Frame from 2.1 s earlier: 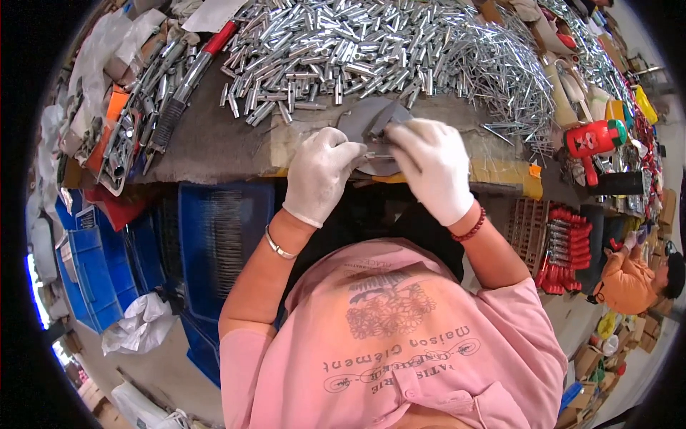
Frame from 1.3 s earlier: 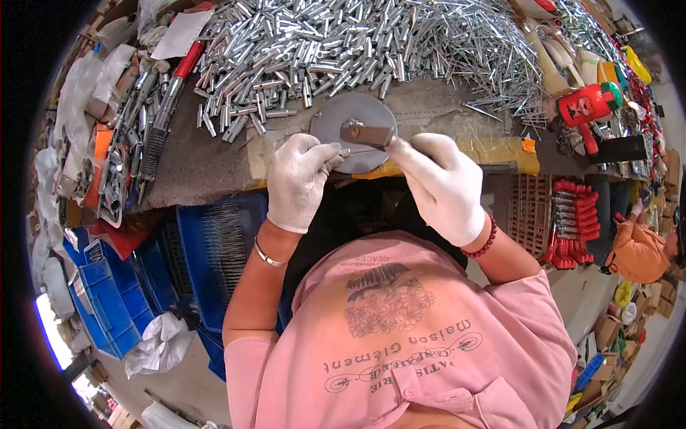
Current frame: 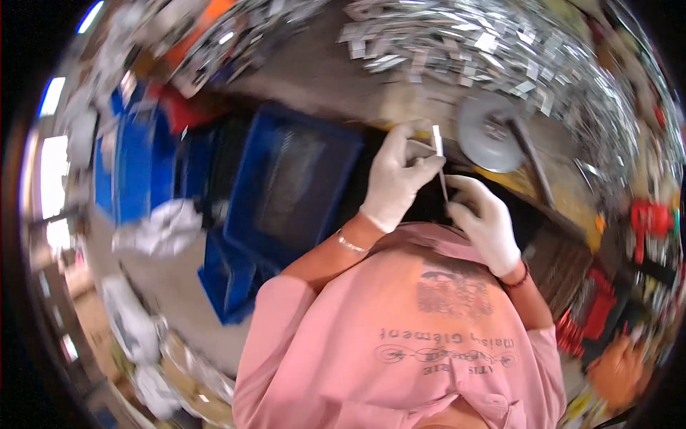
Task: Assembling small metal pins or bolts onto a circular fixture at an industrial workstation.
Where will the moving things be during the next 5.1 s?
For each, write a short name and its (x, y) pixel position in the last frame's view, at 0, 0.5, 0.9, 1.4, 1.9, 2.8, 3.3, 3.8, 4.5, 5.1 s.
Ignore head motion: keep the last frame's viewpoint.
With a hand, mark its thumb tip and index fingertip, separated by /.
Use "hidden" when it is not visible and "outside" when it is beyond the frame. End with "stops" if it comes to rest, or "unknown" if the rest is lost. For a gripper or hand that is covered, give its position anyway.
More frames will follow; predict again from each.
metal sleeve with attached rod: (441, 163) (276, 208) hidden hidden hidden hidden hidden hidden hidden hidden
silver metal sleeve: hidden hidden hidden hidden (423, 100) (462, 140) (461, 145) (463, 145) (449, 140) (450, 138)
thin metal rod: hidden hidden hidden hidden (574, 169) (476, 149) (475, 151) (493, 156) hidden hidden
left hand: (438, 161)/(425, 128) (280, 204)/(270, 201) (278, 188)/(270, 187) (361, 87)/(364, 81) (421, 108)/(424, 99) (455, 143)/(459, 136) (456, 148)/(459, 141) (460, 148)/(464, 142) (451, 149)/(451, 143) (451, 148)/(454, 140)
right hand: (451, 208)/(448, 182) (448, 206)/(438, 183) (445, 208)/(439, 186) (436, 212)/(430, 203) (578, 180)/(580, 179) (489, 162)/(493, 160) (489, 164)/(485, 158) (538, 120)/(537, 117) (473, 144)/(467, 127) (474, 154)/(473, 132)

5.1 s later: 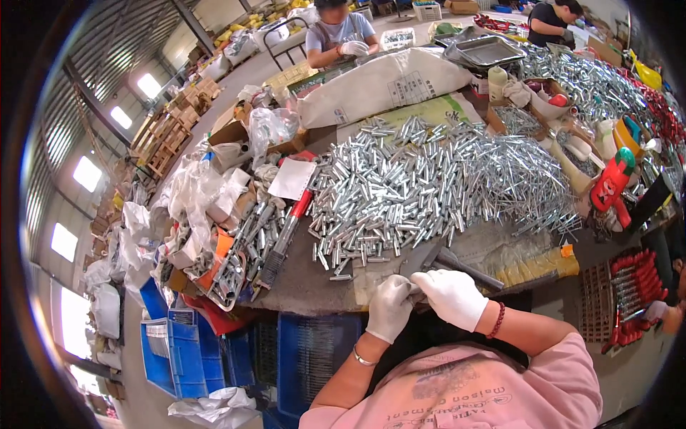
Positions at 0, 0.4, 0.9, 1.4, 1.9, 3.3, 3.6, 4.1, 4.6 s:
silver metal sleeve: (412, 290) (413, 292) (417, 289) (420, 287) (421, 293) (329, 349) (315, 383) hidden hidden
thin metal rod: hidden hidden hidden (439, 287) (442, 290) (352, 360) (334, 386) hidden hidden
left hand: (416, 295)/(414, 290) (415, 295)/(411, 294) (415, 293)/(415, 289) (414, 292)/(415, 289) (418, 297)/(417, 291) (334, 354)/(328, 351) (322, 376)/(314, 377) (293, 374)/(288, 374) (335, 279)/(333, 275)
right hand: (427, 293)/(417, 281) (426, 296)/(416, 283) (433, 290)/(432, 282) (469, 291)/(456, 268) (462, 291)/(448, 271) (438, 334)/(427, 320) (431, 336)/(421, 326) (429, 339)/(419, 331) (443, 335)/(440, 330)

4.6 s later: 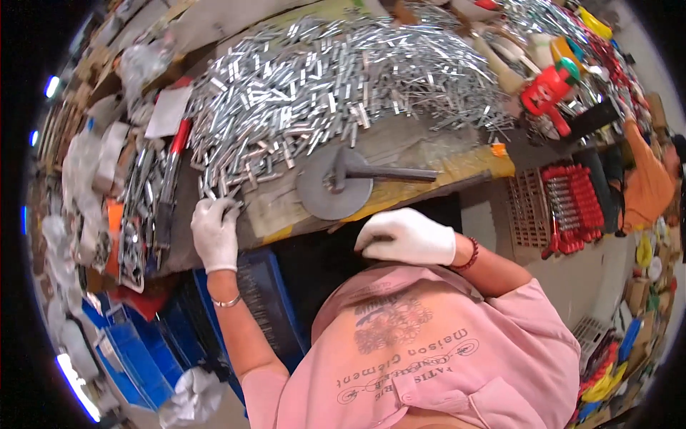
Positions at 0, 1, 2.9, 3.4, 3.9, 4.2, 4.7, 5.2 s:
silver metal sleeve: (233, 205) (289, 179) (330, 206) stops
thin metal rod: hidden hidden (359, 196) (363, 192) (343, 203) (341, 202) (352, 198) (362, 193)
left hand: (233, 211)/(230, 206) (293, 187)/(289, 185) (327, 210)/(325, 205) stops
right hand: (368, 255)/(364, 248) (423, 109)/(416, 101) (401, 126)/(402, 122) (394, 121)/(397, 120) (343, 198)/(344, 193) (345, 200)/(346, 195) (343, 203)/(345, 197) (390, 184)/(376, 164)

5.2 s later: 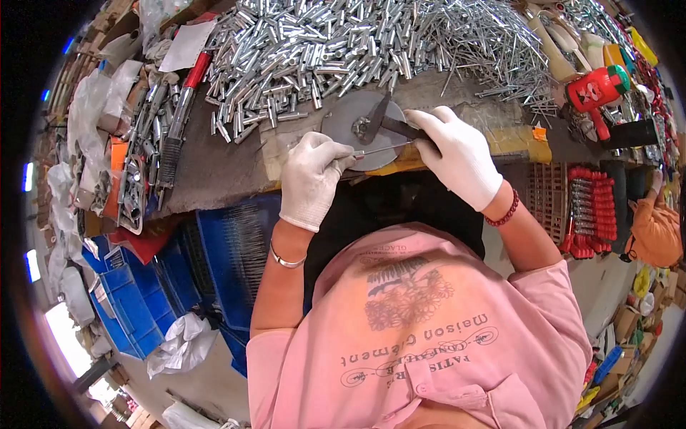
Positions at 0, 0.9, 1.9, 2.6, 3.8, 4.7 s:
silver metal sleeve: (356, 153) (355, 162) (255, 251) hidden hidden hidden
thin metal rod: (388, 148) (378, 168) (283, 254) hidden hidden hidden
silver metal sleeve: hidden hidden hidden hidden (283, 145) (350, 154)
thin metal rod: hidden hidden hidden hidden (446, 92) (373, 151)
left hand: (348, 162)/(346, 154) (349, 168)/(346, 156) (261, 253)/(254, 252) (242, 269)/(239, 272) (285, 147)/(280, 129) (344, 160)/(342, 152)
right hand: (421, 142)/(410, 118) (396, 177)/(402, 171) (376, 210)/(360, 189) (378, 212)/(367, 197) (441, 87)/(440, 82) (392, 151)/(396, 148)

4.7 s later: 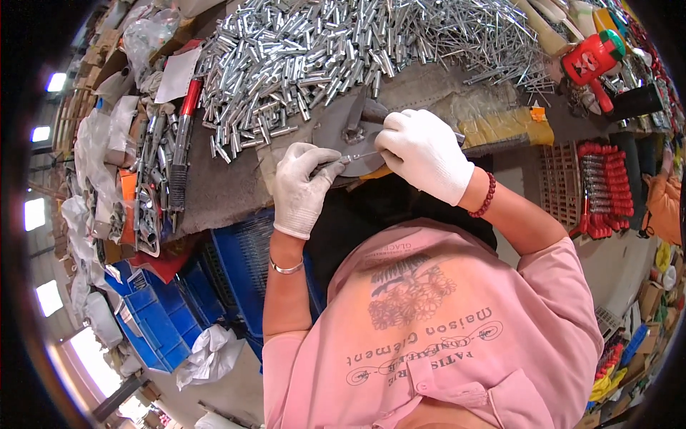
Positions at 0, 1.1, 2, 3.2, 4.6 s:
thin metal rod: (367, 154) (380, 151) (373, 154) (383, 151) (372, 162)
right hand: (386, 151)/(389, 148) (420, 70)/(421, 65) (368, 152)/(344, 127) (408, 126)/(393, 104) (392, 169)/(396, 160)

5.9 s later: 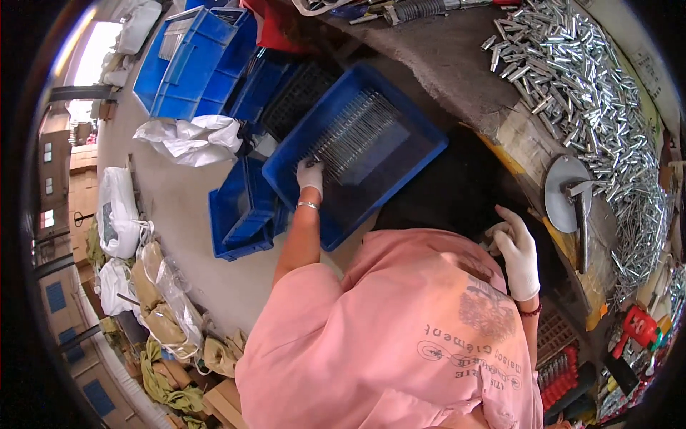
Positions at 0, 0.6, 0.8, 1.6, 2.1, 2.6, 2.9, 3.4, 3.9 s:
silver metal sleeve: hidden hidden hidden (549, 152) (547, 181) (546, 189) stops
thin metal rod: hidden hidden hidden hidden hidden (599, 233) (599, 227) (553, 203) (552, 203)
left hand: (321, 161)/(314, 157) (318, 121)/(312, 118) (402, 78)/(398, 70) (540, 156)/(551, 150) (541, 183)/(549, 179) (539, 191)/(548, 185) stops
right hand: (499, 234)/(497, 209) (490, 233)/(488, 215) (493, 236)/(489, 222) (610, 229)/(613, 230) (595, 266)/(599, 258) (603, 239)/(606, 237) (597, 231)/(600, 229) (556, 221)/(557, 222) (552, 221)/(556, 218)

